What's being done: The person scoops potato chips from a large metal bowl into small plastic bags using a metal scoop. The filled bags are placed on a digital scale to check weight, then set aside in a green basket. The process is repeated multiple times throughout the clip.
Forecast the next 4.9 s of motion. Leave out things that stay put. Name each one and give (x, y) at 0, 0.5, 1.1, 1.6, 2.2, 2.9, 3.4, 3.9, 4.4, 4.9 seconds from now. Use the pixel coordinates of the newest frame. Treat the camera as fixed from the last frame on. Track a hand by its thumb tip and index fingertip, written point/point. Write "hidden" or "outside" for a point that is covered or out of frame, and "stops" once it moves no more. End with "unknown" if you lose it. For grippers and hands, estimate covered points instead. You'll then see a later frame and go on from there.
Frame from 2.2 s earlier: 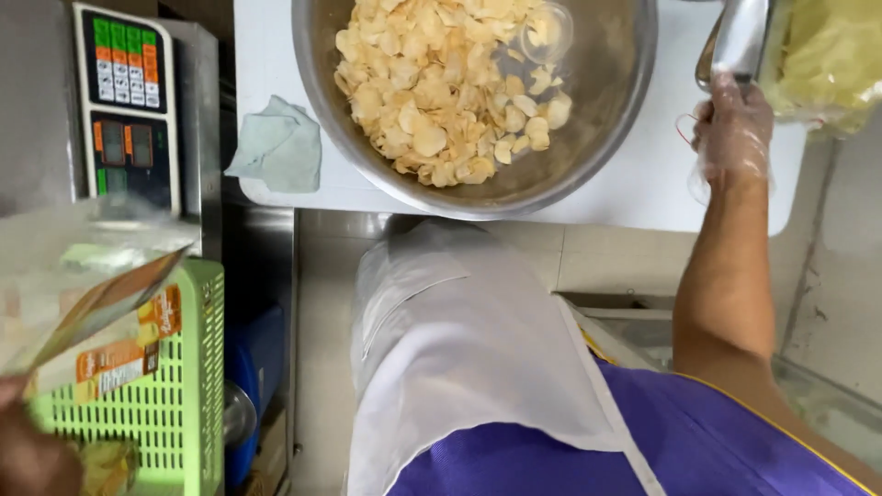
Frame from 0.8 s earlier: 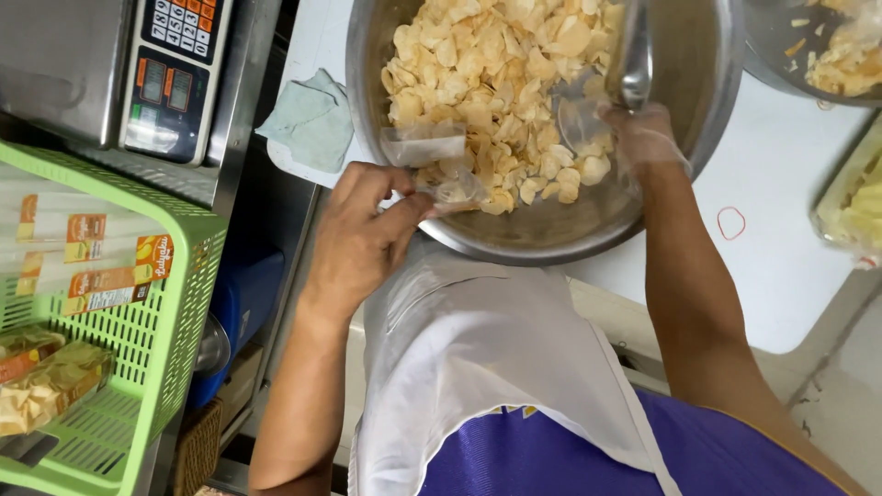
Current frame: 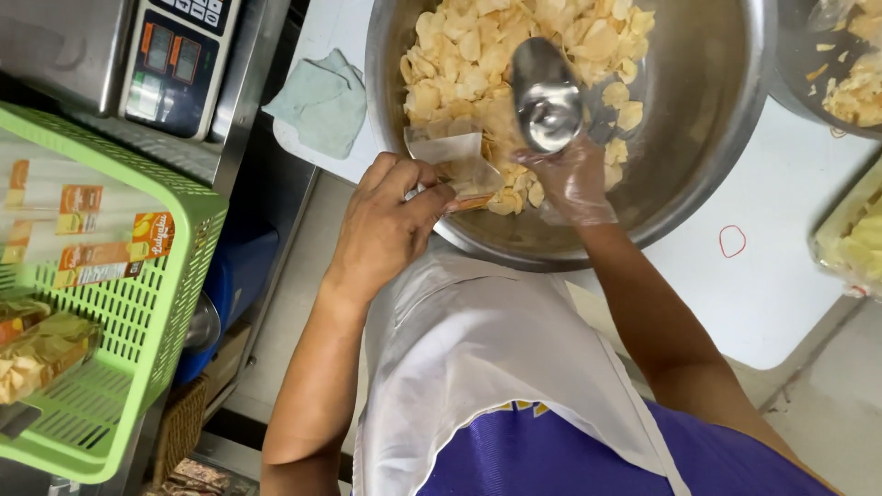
metal scoop: (546, 96) (644, 45) (495, 89) outside outside outside outside (679, 58) (619, 31) (567, 39)
clear plastic bag with orange label: (455, 168) (459, 165) (441, 170) (428, 152) (338, 155) (341, 114) (323, 149) (378, 112) (370, 103) (371, 106)
clear plastic funnel cup: (521, 135) (523, 109) (459, 136) (441, 120) (326, 115) (318, 59) (299, 102) (370, 55) (357, 45) (359, 48)
left hand: (452, 195)/(450, 198) (449, 178)/(450, 177) (461, 195)/(433, 95) (434, 187)/(421, 96) (356, 175)/(303, 94) (352, 128)/(280, 39) (339, 159)/(263, 85) (396, 124)/(334, 34) (388, 114)/(319, 31) (394, 118)/(319, 35)
right hand: (506, 154)/(536, 127) (579, 82)/(582, 73) (497, 146)/(494, 155) (602, 11)/outside outside outside/(547, 2) (599, 19)/(600, 13) (706, 48)/(710, 119) (643, 58)/(665, 31) (580, 47)/(579, 50)

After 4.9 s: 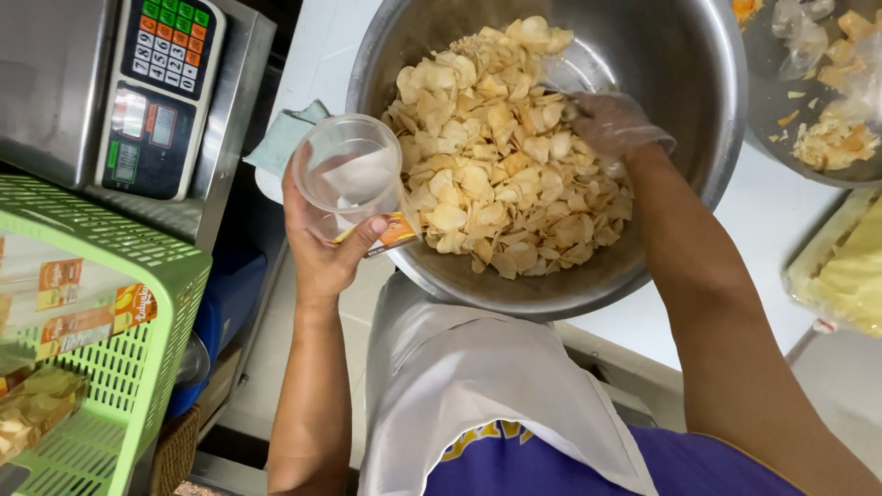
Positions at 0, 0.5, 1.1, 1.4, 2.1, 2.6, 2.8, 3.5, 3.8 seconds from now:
metal scoop: (554, 99) (559, 128) (580, 153) (646, 86) (590, 132) (536, 155) (554, 152) (641, 79) (603, 92)
clear plastic bag with orange label: (361, 209) (383, 194) (475, 184) (454, 186) (377, 200) (373, 201) (385, 197) (443, 196) (382, 207)
clear plastic funnel cup: (349, 167) (396, 159) (510, 163) (484, 161) (388, 168) (385, 169) (406, 167) (471, 176) (394, 182)
left hand: (383, 220)/(308, 144) (418, 218)/(329, 127) (505, 212)/(453, 116) (479, 212)/(423, 119) (412, 216)/(308, 144) (410, 216)/(293, 148) (420, 213)/(323, 135) (471, 225)/(397, 143) (413, 225)/(311, 155)
right hand: (567, 110)/(566, 107) (613, 140)/(593, 127) (674, 155)/(685, 121) (708, 104)/(711, 91) (620, 137)/(611, 131) (566, 161)/(567, 136) (610, 168)/(588, 129) (700, 107)/(686, 93) (629, 106)/(645, 83)

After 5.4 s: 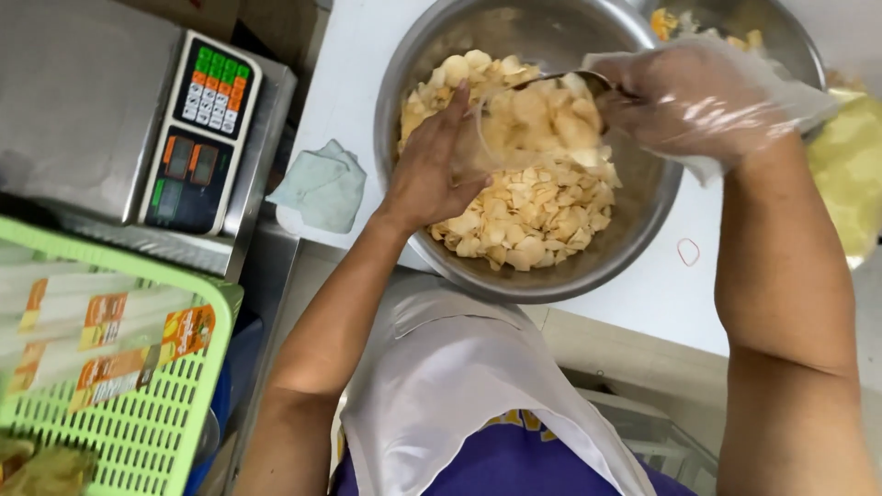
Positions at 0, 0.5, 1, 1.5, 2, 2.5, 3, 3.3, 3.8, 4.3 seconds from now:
metal scoop: (551, 113) (572, 88) (622, 61) (585, 52) (594, 54) (446, 60) (467, 51) (487, 54) (506, 80) (528, 71)
clear plastic bag with orange label: (482, 145) (502, 137) (498, 139) (494, 152) (482, 149) (390, 159) (388, 150) (380, 149) (396, 164) (398, 164)
clear plastic funnel cup: (507, 131) (531, 119) (531, 127) (532, 143) (527, 137) (428, 136) (423, 123) (434, 124) (444, 150) (467, 147)
left hand: (493, 180)/(460, 89) (520, 165)/(482, 64) (514, 174)/(485, 69) (506, 194)/(488, 83) (490, 187)/(465, 84) (415, 192)/(343, 107) (397, 187)/(328, 109) (395, 185)/(322, 108) (409, 193)/(348, 112) (408, 196)/(350, 124)
right hand: (616, 94)/(609, 90) (659, 48)/(696, 95) (700, 69)/(693, 74) (569, 140)/(574, 119) (571, 125)/(566, 111) (459, 128)/(473, 139) (463, 125)/(461, 137) (473, 134)/(464, 130) (484, 142)/(478, 152) (507, 140)/(504, 136)

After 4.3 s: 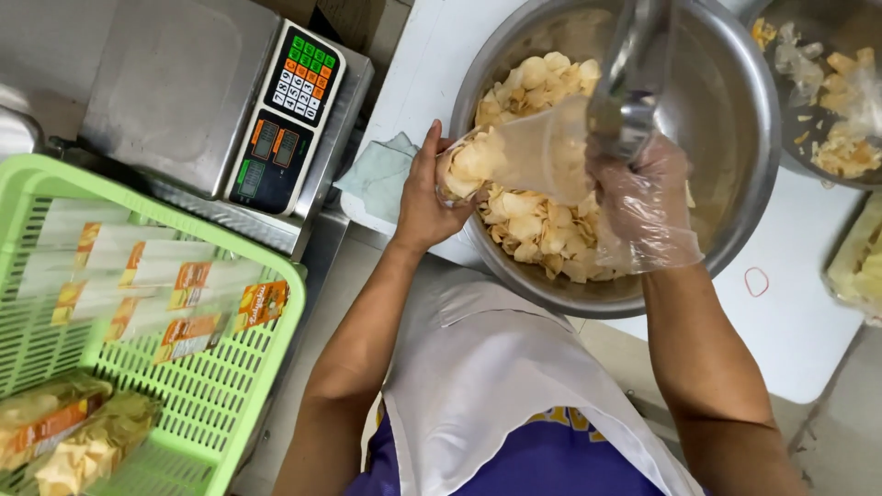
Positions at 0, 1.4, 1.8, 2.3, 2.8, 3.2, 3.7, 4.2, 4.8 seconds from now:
metal scoop: (634, 80) (688, 158) (748, 143) (699, 86) (602, 123) (564, 120) (564, 109) (609, 132) (675, 96)
clear plastic bag with orange label: (475, 161) (156, 71) (184, 59) (165, 61) (173, 59) (159, 68) (157, 73) (203, 42) (515, 99)
clear plastic funnel cup: (551, 152) (599, 186) (665, 145) (646, 113) (654, 95) stops
left hand: (480, 194)/(434, 118) (169, 52)/(59, 42) (201, 56)/(92, 46) (158, 77)/(140, 51) (174, 66)/(154, 45) (166, 75)/(136, 61) (175, 71)/(134, 53) (252, 56)/(159, 14) (489, 137)/(480, 22)
right hand: (598, 149)/(597, 145) (632, 203)/(633, 199) (681, 169)/(685, 165) (673, 121)/(666, 126) (631, 142)/(640, 120) (582, 132)/(576, 123) (587, 130)/(580, 125) (634, 136)/(634, 145) (736, 107)/(739, 118)

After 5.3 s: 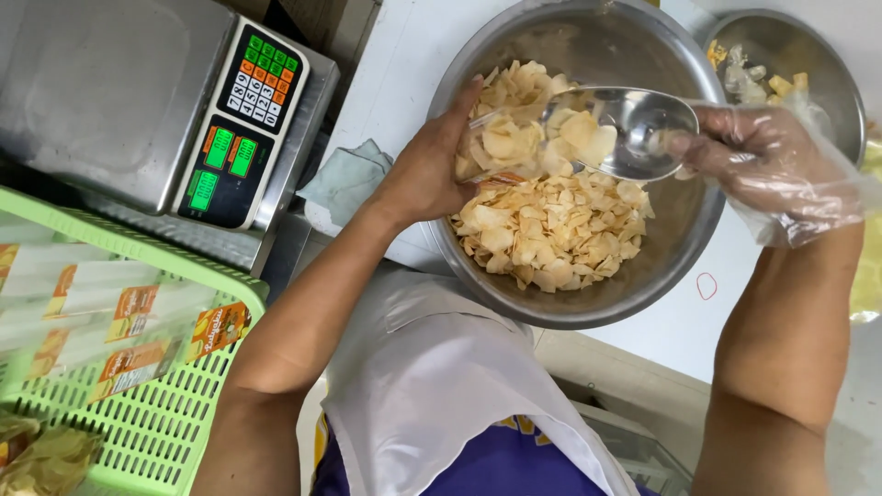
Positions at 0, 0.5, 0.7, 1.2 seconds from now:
metal scoop: (620, 134) (613, 153) (619, 146) (653, 136)
clear plastic bag with orange label: (503, 149) (536, 161) (545, 165) (542, 157)
left hand: (487, 190)/(480, 78) (510, 201)/(521, 98) (513, 210)/(527, 103) (514, 202)/(524, 96)
right hand: (669, 146)/(658, 142) (678, 162)/(697, 129) (683, 165)/(709, 119) (676, 178)/(683, 191)

